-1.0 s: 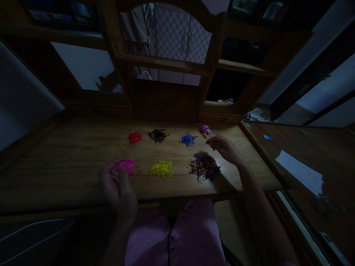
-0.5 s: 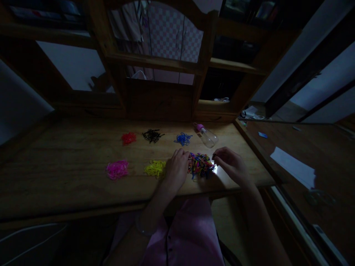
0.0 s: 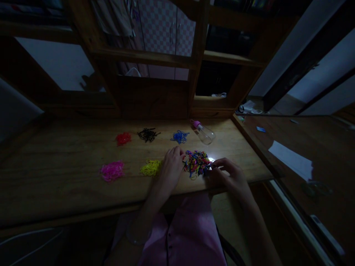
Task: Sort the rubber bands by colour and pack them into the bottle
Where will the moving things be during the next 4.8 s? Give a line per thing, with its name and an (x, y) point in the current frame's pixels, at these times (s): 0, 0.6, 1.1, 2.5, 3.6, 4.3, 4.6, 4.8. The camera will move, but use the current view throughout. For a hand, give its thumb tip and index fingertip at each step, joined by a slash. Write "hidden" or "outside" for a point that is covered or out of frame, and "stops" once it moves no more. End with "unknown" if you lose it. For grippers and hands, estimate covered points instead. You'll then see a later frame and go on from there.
small bunch of black rubber bands: hidden hidden (211, 164) (212, 158) (192, 159) hidden hidden hidden
left hand: (183, 155)/(185, 157) (183, 162)/(185, 158) (192, 156)/(194, 153) (200, 150)/(197, 150) (189, 154)/(194, 150) (137, 118)/(152, 120) (182, 154)/(185, 154) (184, 157)/(187, 155)
right hand: (215, 168)/(214, 166) (207, 175)/(205, 172) (212, 166)/(213, 165) (214, 160)/(213, 159) (214, 159)/(207, 149) (223, 163)/(219, 158) (223, 163)/(219, 159) (221, 164)/(217, 161)

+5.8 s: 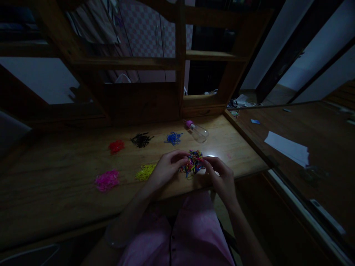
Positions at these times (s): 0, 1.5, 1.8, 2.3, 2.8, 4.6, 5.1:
red rubber band: hidden (188, 171) (183, 170) (115, 182) (111, 144) hidden hidden
left hand: (189, 160)/(192, 156) (186, 171)/(187, 165) (173, 184)/(173, 178) (96, 216)/(99, 207) (98, 209)/(96, 200) unknown
right hand: (206, 163)/(202, 160) (190, 171)/(188, 165) (186, 170)/(185, 167) (120, 184)/(116, 188) (114, 145)/(112, 145) (180, 163)/(178, 164) (180, 169)/(178, 170)

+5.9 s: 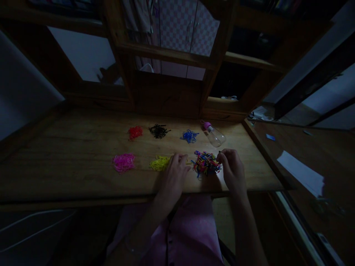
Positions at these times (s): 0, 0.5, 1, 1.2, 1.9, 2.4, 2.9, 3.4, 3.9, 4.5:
black rubber band: (220, 153) (238, 165) (227, 166) (222, 167) (197, 172) (190, 181) (182, 182) (182, 183) (182, 182) (196, 174)
left hand: (187, 166)/(190, 161) (197, 179)/(201, 180) (198, 182)/(204, 180) (180, 171)/(181, 165) (190, 170)/(201, 169) (189, 175)/(193, 171) (187, 171)/(190, 167) (187, 171)/(190, 170) (186, 170)/(189, 169) (199, 163)/(205, 158)
right hand: (222, 155)/(222, 156) (240, 169)/(239, 168) (232, 168)/(232, 167) (224, 170)/(224, 167) (201, 176)/(198, 171) (227, 169)/(223, 164) (222, 165)/(221, 162) (217, 161)/(218, 163) (221, 159)/(220, 159) (203, 167)/(200, 164)

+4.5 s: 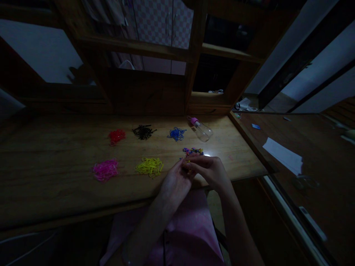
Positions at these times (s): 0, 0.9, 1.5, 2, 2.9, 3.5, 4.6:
black rubber band: (184, 172) (183, 171) (176, 171) (175, 173) hidden hidden (103, 193)
few yellow rubber bands: (188, 162) (185, 167) (177, 168) (177, 170) hidden hidden hidden
left hand: (186, 160)/(191, 155) (185, 161)/(189, 153) (177, 166)/(180, 152) (176, 166)/(179, 152) (174, 172)/(175, 161) (135, 179)/(140, 159) (102, 197)/(112, 182)
right hand: (189, 164)/(187, 161) (201, 161)/(196, 153) (207, 160)/(200, 148) (197, 160)/(195, 152) (182, 169)/(170, 166) (141, 171)/(126, 167) (111, 187)/(91, 194)

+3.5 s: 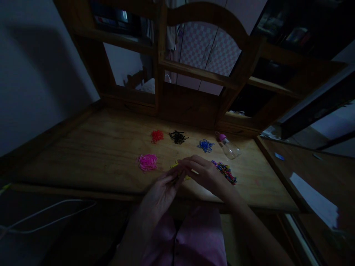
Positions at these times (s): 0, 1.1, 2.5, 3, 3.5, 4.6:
black rubber band: hidden (156, 181) (178, 177) (151, 142) hidden hidden
left hand: (177, 177)/(179, 160) (153, 184)/(165, 173) (176, 178)/(184, 160) (153, 138)/(158, 130) (173, 120)/(181, 124) (233, 168)/(234, 169)
right hand: (187, 171)/(178, 164) (165, 177)/(152, 178) (196, 164)/(194, 165) (201, 171)/(196, 169) (241, 182)/(237, 178) (258, 179)/(252, 177)

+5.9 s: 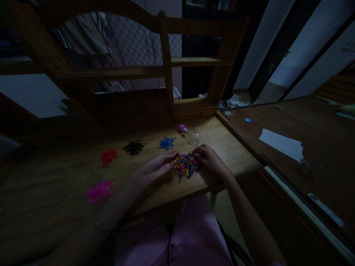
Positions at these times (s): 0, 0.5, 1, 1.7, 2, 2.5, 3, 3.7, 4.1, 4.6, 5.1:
small bunch of yellow rubber bands: hidden hidden hidden (179, 185) (178, 185) (178, 184) (182, 178) (161, 153) (167, 163) (177, 176) (146, 174)
left hand: (178, 155)/(179, 153) (170, 174)/(172, 169) (169, 180)/(170, 177) (178, 178)/(182, 172) (177, 179)/(181, 171) (177, 178)/(183, 170) (184, 173)/(188, 167) (154, 141)/(161, 139) (173, 166)/(180, 158) (175, 172)/(180, 160) (141, 171)/(144, 158)
right hand: (197, 156)/(194, 154) (199, 156)/(195, 150) (206, 161)/(201, 163) (203, 159)/(207, 159) (204, 159)/(202, 159) (202, 159)/(201, 159) (195, 162)/(195, 162) (197, 159)/(197, 159) (178, 175)/(174, 172) (205, 159)/(199, 158) (207, 161)/(202, 163)

